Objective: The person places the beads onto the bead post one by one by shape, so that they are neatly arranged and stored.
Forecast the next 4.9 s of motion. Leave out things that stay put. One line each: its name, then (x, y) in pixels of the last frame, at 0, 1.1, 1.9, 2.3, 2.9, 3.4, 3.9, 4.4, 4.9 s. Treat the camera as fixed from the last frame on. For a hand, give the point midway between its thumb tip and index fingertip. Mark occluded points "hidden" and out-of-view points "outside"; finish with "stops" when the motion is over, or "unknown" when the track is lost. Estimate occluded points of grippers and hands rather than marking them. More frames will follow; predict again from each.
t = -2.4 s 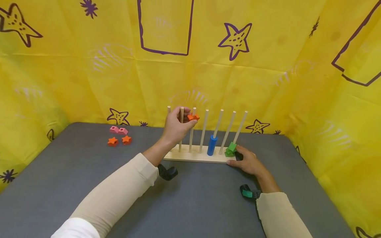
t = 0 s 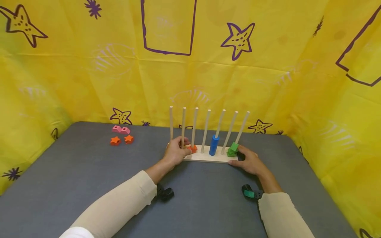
orange star bead: (115, 141) (115, 141) (115, 141) (118, 141) (120, 141) (117, 131) (126, 118) (149, 107) (178, 97)
left hand: (188, 147) (118, 124) (105, 136) (110, 137) (116, 140) (114, 129) (124, 115) (149, 103) (177, 94)

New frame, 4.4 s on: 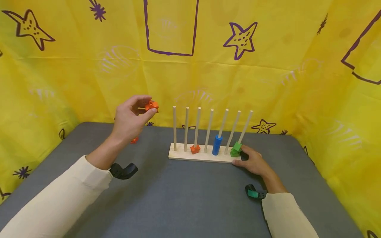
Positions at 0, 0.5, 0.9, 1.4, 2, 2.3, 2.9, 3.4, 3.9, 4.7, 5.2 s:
orange star bead: (152, 106) (180, 96) (194, 96) (200, 102) (199, 109) (199, 113) (197, 122) (196, 134) (195, 142) stops
left hand: (152, 103) (180, 94) (194, 94) (201, 100) (199, 106) (198, 111) (196, 122) (195, 135) (193, 142) (186, 145) (170, 144)

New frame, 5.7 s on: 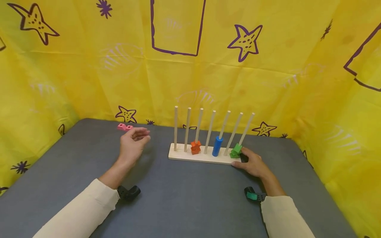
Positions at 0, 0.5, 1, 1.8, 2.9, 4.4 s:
orange star bead: (134, 137) (134, 137) (134, 137) (137, 139) (137, 143) (179, 95)
left hand: (145, 134) (125, 132) (130, 137) (133, 142) (130, 140) (180, 95)

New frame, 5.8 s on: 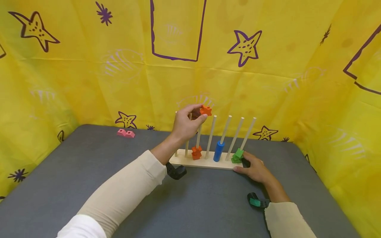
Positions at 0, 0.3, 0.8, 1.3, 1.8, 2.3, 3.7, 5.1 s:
orange star bead: (205, 111) (203, 112) (202, 117) (200, 130) (198, 139) (197, 145) stops
pink bead: (130, 134) (130, 134) (130, 134) (130, 134) (130, 134) (130, 134) (130, 134) (144, 127)
left hand: (203, 110) (201, 115) (199, 119) (197, 134) (194, 142) (192, 146) (123, 129) (142, 125)

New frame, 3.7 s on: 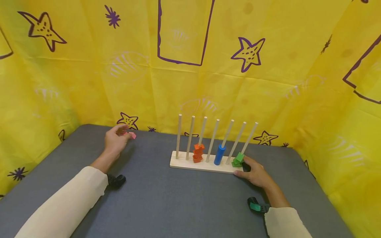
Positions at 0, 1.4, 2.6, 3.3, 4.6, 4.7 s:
pink bead: (133, 136) (147, 128) (180, 109) (181, 121) (177, 149) (177, 151)
left hand: (126, 130) (144, 127) (177, 109) (178, 120) (174, 150) (174, 151)

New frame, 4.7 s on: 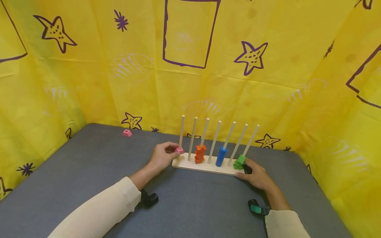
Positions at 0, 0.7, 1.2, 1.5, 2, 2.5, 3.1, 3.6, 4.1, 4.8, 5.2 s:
pink bead: (127, 133) (127, 133) (127, 133) (127, 133) (127, 133) (130, 133) (139, 126) (158, 114) (175, 107) (183, 116) (182, 125)
left hand: (177, 151) (175, 158) (159, 143) (142, 131) (121, 127) (124, 132) (136, 126) (155, 114) (173, 108) (182, 117) (182, 126)

